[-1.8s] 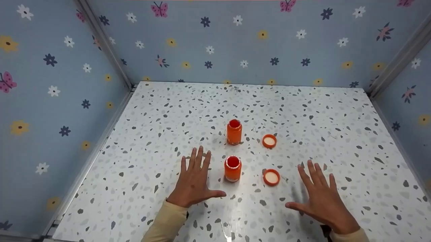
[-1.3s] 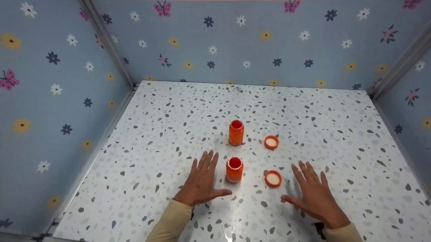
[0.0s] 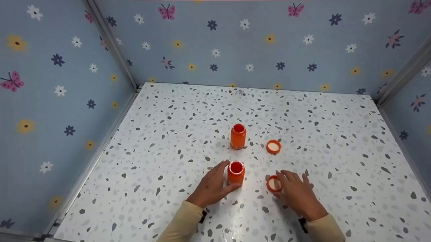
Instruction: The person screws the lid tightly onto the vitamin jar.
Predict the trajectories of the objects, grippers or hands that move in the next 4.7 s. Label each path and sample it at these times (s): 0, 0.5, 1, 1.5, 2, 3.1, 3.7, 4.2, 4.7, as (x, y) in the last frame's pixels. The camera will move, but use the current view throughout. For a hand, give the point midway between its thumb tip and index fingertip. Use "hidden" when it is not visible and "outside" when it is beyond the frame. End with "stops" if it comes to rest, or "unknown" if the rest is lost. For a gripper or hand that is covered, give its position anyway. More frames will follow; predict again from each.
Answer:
orange vitamin jar: (236, 174) (236, 174) (236, 173) (236, 173) (236, 173) (243, 179) (246, 180) stops
orange jar lid: (274, 184) (273, 184) (272, 183) (272, 183) (271, 182) (268, 180) (263, 180) (259, 181) (257, 182)
left hand: (230, 169) (230, 168) (232, 169) (232, 168) (232, 169) (241, 175) (243, 177) stops
right hand: (270, 180) (268, 182) (267, 181) (266, 182) (265, 180) (260, 178) (254, 177) (253, 180) (249, 181)

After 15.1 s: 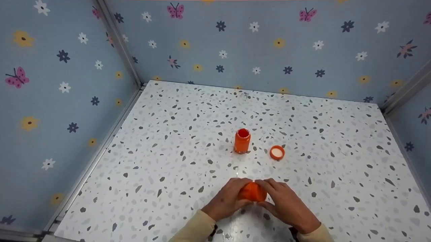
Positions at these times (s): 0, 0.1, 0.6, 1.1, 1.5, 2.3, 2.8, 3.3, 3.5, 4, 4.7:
orange vitamin jar: (246, 192) (245, 191) (246, 191) (245, 189) (243, 189) (231, 187) (223, 183) (217, 178) (213, 176) (206, 169) (203, 165)
orange jar lid: (259, 192) (258, 192) (258, 190) (258, 189) (255, 188) (233, 179) (224, 173) (216, 168) (212, 164) (205, 159) (202, 155)
left hand: (248, 188) (248, 188) (248, 187) (248, 186) (244, 185) (226, 179) (219, 175) (211, 170) (207, 167) (200, 162) (194, 159)
right hand: (251, 190) (250, 190) (250, 188) (250, 187) (249, 186) (227, 177) (220, 171) (213, 168) (210, 165) (206, 163) (204, 161)

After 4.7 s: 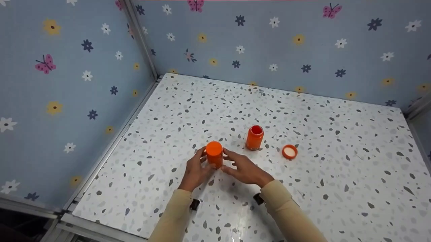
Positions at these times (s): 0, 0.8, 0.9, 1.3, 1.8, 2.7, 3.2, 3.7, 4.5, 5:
orange vitamin jar: (255, 138) (255, 138) (255, 138) (255, 138) (255, 138) (255, 138) (255, 137) (255, 137) (255, 140) (255, 146)
orange jar lid: (290, 152) (290, 152) (290, 152) (290, 152) (290, 152) (290, 152) (289, 151) (289, 151) (288, 158) (287, 164)
left hand: (206, 152) (225, 170) (229, 170) (238, 167) (245, 160) (249, 142) (248, 134) (249, 130) (251, 135) (252, 141)
right hand: (216, 155) (228, 168) (231, 168) (246, 169) (260, 167) (273, 157) (277, 152) (282, 154) (283, 161) (281, 167)

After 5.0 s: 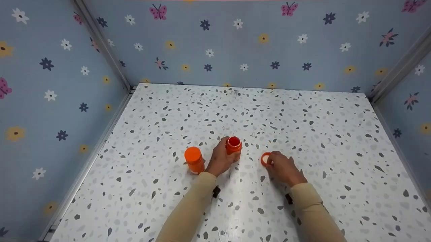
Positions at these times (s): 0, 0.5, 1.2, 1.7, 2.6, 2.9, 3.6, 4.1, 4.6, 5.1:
orange vitamin jar: (234, 147) (234, 153) (233, 163) (233, 169) (240, 173) (242, 174) stops
orange jar lid: (267, 159) (267, 164) (269, 168) (270, 171) (264, 174) (261, 175) (253, 175) stops
left hand: (230, 142) (230, 148) (231, 159) (231, 165) (238, 170) (239, 172) (241, 173) stops
right hand: (262, 163) (262, 168) (263, 163) (263, 167) (255, 171) (251, 172) (247, 173) (243, 174) stops

